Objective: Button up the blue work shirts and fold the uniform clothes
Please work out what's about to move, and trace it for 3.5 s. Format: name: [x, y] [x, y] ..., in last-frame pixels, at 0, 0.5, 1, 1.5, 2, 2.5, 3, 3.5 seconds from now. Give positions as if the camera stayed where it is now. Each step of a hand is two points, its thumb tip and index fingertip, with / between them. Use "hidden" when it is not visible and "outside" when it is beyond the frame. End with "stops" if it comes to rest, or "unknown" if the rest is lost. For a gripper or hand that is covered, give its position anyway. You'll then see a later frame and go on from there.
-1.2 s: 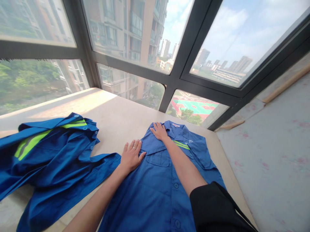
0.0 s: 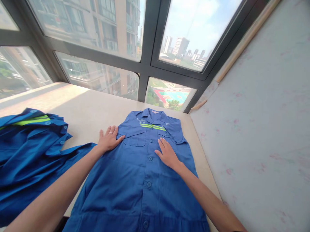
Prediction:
blue work shirt with reflective stripes: [145, 166] [145, 162] [152, 163] [150, 165] [152, 163] [152, 158] [149, 164] [147, 165]
left hand: [123, 135]/[118, 127] [170, 173]/[163, 157] outside/[155, 193] outside/[147, 218] [137, 211]/[144, 204] [94, 207]/[109, 196] [82, 204]/[93, 197] [112, 214]/[126, 204]
right hand: [155, 150]/[157, 140] [164, 152]/[163, 146] [159, 200]/[156, 183] outside/[156, 205] [169, 220]/[161, 214] [175, 209]/[172, 207] [191, 208]/[187, 204] outside/[150, 215]

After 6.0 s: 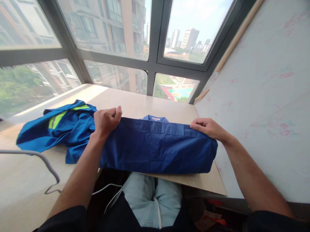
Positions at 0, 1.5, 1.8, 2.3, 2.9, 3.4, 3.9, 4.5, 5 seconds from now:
blue work shirt with reflective stripes: [156, 146] [156, 143] [156, 142] [154, 140] [154, 140] [154, 139] [154, 139] stops
left hand: [119, 108]/[117, 119] [141, 110]/[140, 112] [156, 115]/[154, 113] [159, 123]/[160, 118] [144, 118]/[142, 114] [141, 119]/[142, 118] [161, 130]/[159, 126] [156, 139]/[160, 139] [132, 144]/[134, 142]
right hand: [190, 126]/[191, 131] [178, 119]/[183, 124] [180, 117]/[181, 122] [155, 124]/[157, 119] [168, 127]/[171, 122] [174, 127]/[176, 122] [174, 126]/[176, 122] [156, 140]/[156, 134] [176, 149]/[176, 142]

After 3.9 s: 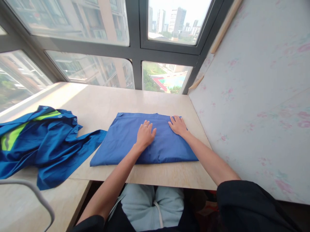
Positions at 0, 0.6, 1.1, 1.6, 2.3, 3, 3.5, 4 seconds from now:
blue work shirt with reflective stripes: [148, 139] [147, 137] [146, 138] [150, 139] [156, 143] [154, 145] [149, 154] [149, 151]
left hand: [155, 129]/[152, 124] [150, 140]/[155, 140] [122, 151]/[126, 148] [109, 160]/[104, 152] [95, 171]/[94, 167] [104, 147]/[105, 144] [138, 159]/[137, 138] [127, 163]/[122, 147]
right hand: [169, 122]/[171, 117] [150, 142]/[150, 135] [174, 148]/[173, 141] [176, 151]/[175, 143] [177, 155]/[179, 147] [122, 139]/[123, 131] unknown

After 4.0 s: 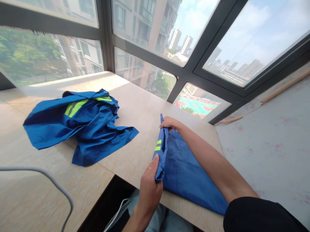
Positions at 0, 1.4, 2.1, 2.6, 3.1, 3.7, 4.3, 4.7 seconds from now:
blue work shirt with reflective stripes: [182, 171] [174, 154] [176, 154] [173, 154] [174, 154] [176, 155] stops
left hand: [159, 173]/[160, 155] [195, 183]/[199, 171] [197, 190]/[202, 181] [196, 202]/[199, 185] [197, 207]/[199, 187] [155, 171]/[160, 156] [147, 171]/[160, 166] [167, 160]/[165, 154]
right hand: [159, 129]/[160, 127] [181, 137]/[180, 138] [189, 137]/[187, 137] [189, 138]/[192, 134] [179, 142]/[182, 136] [179, 143]/[182, 137] [180, 143]/[182, 137] [181, 145]/[181, 138]

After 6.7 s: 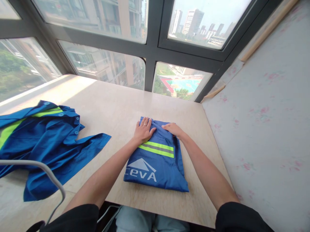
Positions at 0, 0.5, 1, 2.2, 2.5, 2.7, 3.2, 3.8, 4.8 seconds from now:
blue work shirt with reflective stripes: [156, 155] [157, 155] [157, 154] [158, 155] [157, 155] [158, 156] [157, 155] [162, 159] [201, 162]
right hand: [161, 126]/[165, 133] [170, 132]/[173, 136] [176, 136]/[175, 136] [172, 147]/[171, 143] [180, 142]/[180, 136] [169, 146]/[167, 135] [162, 157]/[165, 142] [167, 160]/[169, 144] [206, 164]/[208, 153]

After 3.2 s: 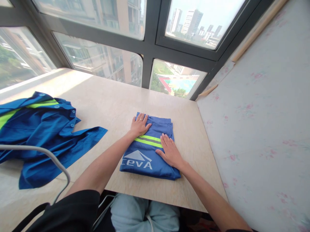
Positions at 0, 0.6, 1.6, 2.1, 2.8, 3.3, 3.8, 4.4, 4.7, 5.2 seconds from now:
blue work shirt with reflective stripes: [151, 146] [156, 150] [192, 153] [195, 149] stops
blue work shirt with reflective stripes: [40, 135] [40, 135] [40, 135] [40, 135] [40, 135] [40, 135] [49, 136] [114, 134] [145, 149] [145, 150]
right hand: [157, 150]/[160, 136] [162, 152]/[164, 138] [197, 157]/[200, 147] [200, 151]/[202, 143] [200, 148]/[202, 142] [200, 148]/[202, 143] [183, 141]/[185, 134] [133, 147]/[137, 134] [158, 144]/[158, 142] [153, 150]/[151, 151]

